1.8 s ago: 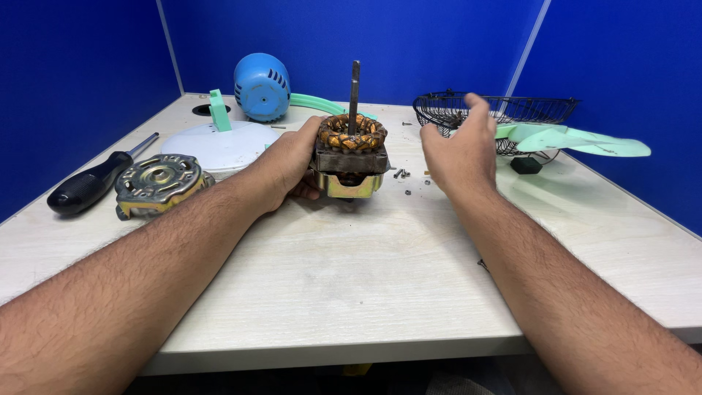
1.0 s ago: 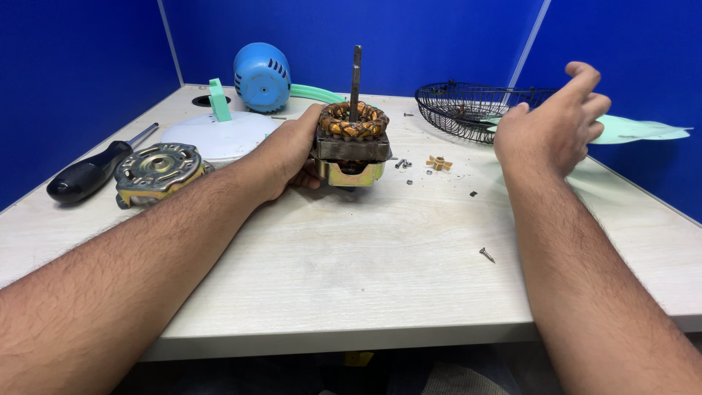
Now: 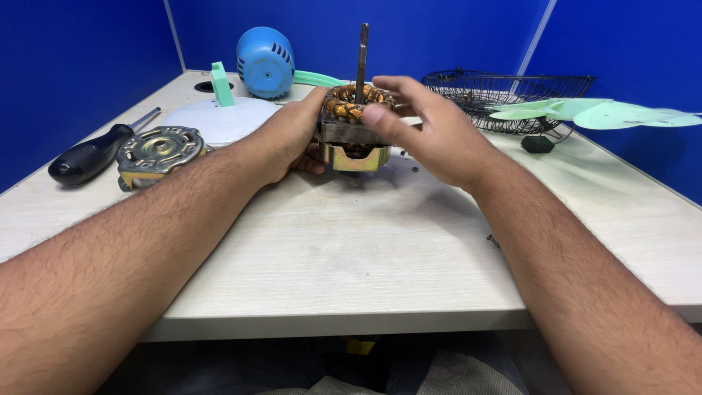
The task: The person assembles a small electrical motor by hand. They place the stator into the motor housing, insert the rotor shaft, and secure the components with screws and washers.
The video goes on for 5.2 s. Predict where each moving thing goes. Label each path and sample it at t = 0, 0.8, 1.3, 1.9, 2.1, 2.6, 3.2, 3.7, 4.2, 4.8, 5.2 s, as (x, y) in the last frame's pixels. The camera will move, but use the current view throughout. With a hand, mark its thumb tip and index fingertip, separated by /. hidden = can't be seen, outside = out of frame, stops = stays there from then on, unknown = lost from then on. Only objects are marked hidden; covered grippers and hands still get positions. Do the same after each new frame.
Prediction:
motor with copper windings and shaft: (355, 129) (356, 128) (356, 128) (356, 128) (356, 127) (354, 125) (354, 125) (355, 127) (347, 132) (372, 121) (368, 118)
brass-coloured motor end cover: (160, 157) (160, 157) (160, 157) (160, 157) (160, 157) (175, 158) (204, 162) (268, 33) (293, 78) (299, 87) (304, 87)
left hand: (331, 87)/(345, 128) (330, 87)/(344, 129) (334, 82)/(350, 122) (337, 82)/(349, 120) (332, 83)/(338, 124) (224, 110)/(184, 100) (215, 186)/(173, 122) outside/(274, 20) (268, 45)/(292, 74) (276, 54)/(296, 81) (287, 59)/(298, 83)
right hand: (372, 113)/(383, 83) (466, 80)/(468, 68) (424, 97)/(418, 85) (362, 141)/(383, 71) (362, 140)/(383, 71) (361, 141)/(381, 68) (363, 141)/(381, 69) (362, 144)/(380, 67) (363, 158)/(368, 69) (385, 109)/(401, 108) (382, 102)/(404, 97)

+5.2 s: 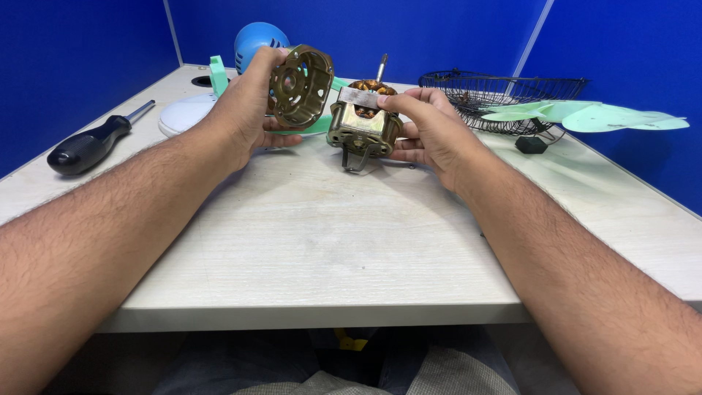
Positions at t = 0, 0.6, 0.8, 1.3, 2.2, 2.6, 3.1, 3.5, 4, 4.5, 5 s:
motor with copper windings and shaft: (365, 118) (350, 118) (344, 124) (342, 124) (350, 127) stops
brass-coloured motor end cover: (301, 87) (294, 56) (296, 42) (303, 31) (290, 85) (292, 80) (281, 109) (277, 134) (298, 136) stops
left hand: (284, 59)/(295, 83) (279, 41)/(272, 49) (287, 34)/(269, 30) (310, 38)/(274, 13) (277, 66)/(275, 80) (283, 68)/(272, 80) (287, 107)/(258, 84) (283, 122)/(247, 74) (355, 135)/(330, 72) (350, 153)/(334, 79) (348, 159)/(329, 89)
right hand: (380, 102)/(402, 98) (369, 120)/(398, 66) (366, 126)/(392, 65) (364, 129)/(385, 67) (363, 136)/(371, 85) (360, 136)/(362, 93) (354, 136)/(362, 92) (353, 137)/(365, 91) (366, 135)/(376, 65) (361, 135)/(375, 72) (360, 125)/(374, 73)

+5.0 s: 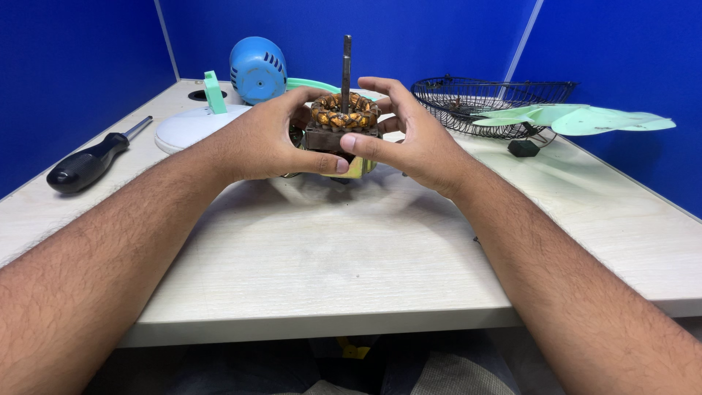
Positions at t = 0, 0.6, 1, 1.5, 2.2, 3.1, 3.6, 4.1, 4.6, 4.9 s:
black wire fan guard with green badge: (505, 103) (505, 103) (510, 100) (483, 35) (496, 33) (458, 36) (431, 87) (466, 103) stops
mint green fan blade: (567, 117) (567, 117) (581, 129) (565, 136) (598, 180) stops
small tan cross-shaped piece: hidden (433, 158) (433, 158) (433, 158) (433, 158) (433, 158) (433, 158) (433, 158) (543, 138) (606, 127)
right hand: (351, 137)/(364, 86) (435, 93)/(447, 74) (460, 115)/(490, 110) (495, 37)/(500, 55) (559, 33)/(547, 30) (453, 83)/(452, 86) (453, 111)/(451, 113) (430, 117)/(447, 99) (494, 59)/(506, 49) (539, 80)/(589, 32)

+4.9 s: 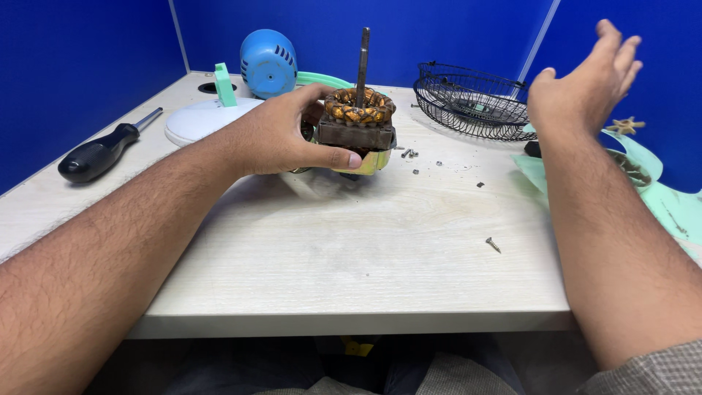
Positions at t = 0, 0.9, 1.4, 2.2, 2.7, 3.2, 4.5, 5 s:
brass-coloured motor end cover: (305, 144) (305, 144) (305, 144) (305, 144) (289, 146) (258, 158) (252, 178) (252, 178)
left hand: (355, 166)/(333, 100) (356, 166)/(332, 106) (359, 166)/(333, 106) (352, 182)/(329, 102) (308, 98)/(294, 92) (290, 150)/(286, 123) (352, 157)/(334, 95) (341, 163)/(329, 86)
right hand: (557, 76)/(611, 27) (405, 78)/(393, 111) (398, 89)/(387, 112) (364, 162)/(372, 106) (355, 169)/(368, 104) (355, 169)/(371, 107) (364, 169)/(371, 92) (436, 143)/(429, 132)

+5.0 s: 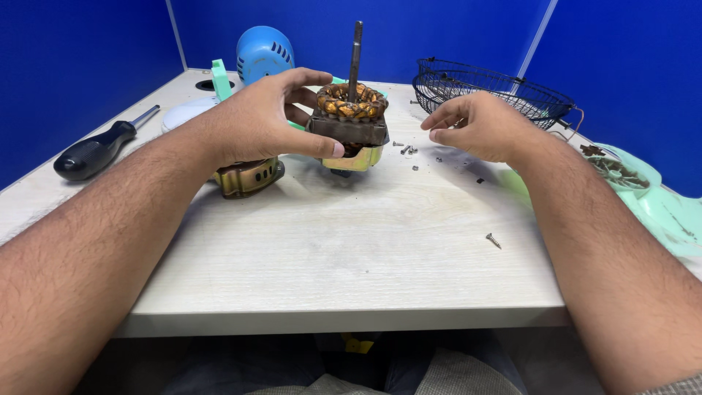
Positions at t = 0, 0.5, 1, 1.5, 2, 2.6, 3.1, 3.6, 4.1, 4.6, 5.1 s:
small steel screw: (409, 149) (404, 145) (414, 92) (452, 61) (399, 100) (388, 116) (383, 119) (384, 125) (379, 125) stops
right hand: (431, 138)/(424, 128) (406, 145)/(408, 141) (421, 75)/(416, 84) (464, 47)/(453, 66) (410, 77)/(406, 90) (392, 99)/(398, 112) (386, 106)/(408, 127) (405, 143)/(423, 120) (387, 147)/(387, 121) stops

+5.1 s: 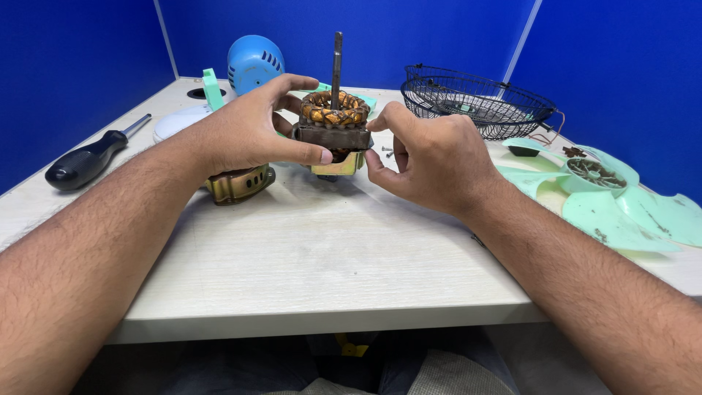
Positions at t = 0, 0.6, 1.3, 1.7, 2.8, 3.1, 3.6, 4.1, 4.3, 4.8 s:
small steel nut: (402, 153) (402, 153) (402, 153) (402, 153) (402, 150) (413, 127) (405, 104) (346, 71) (395, 67) (375, 112)
left hand: (325, 162)/(306, 86) (323, 164)/(307, 88) (324, 163)/(310, 89) (323, 162)/(310, 90) (320, 162)/(300, 103) (322, 162)/(297, 104) (320, 163)/(298, 107) (321, 172)/(299, 106) (315, 172)/(294, 97) (308, 162)/(306, 99)
right hand: (374, 153)/(378, 132) (406, 125)/(406, 115) (421, 149)/(425, 149) (415, 146)/(414, 141) (407, 155)/(405, 153) (419, 136)/(415, 132) (407, 115)/(408, 103) (356, 79)/(362, 64) (397, 69)/(406, 52) (378, 112)/(382, 102)

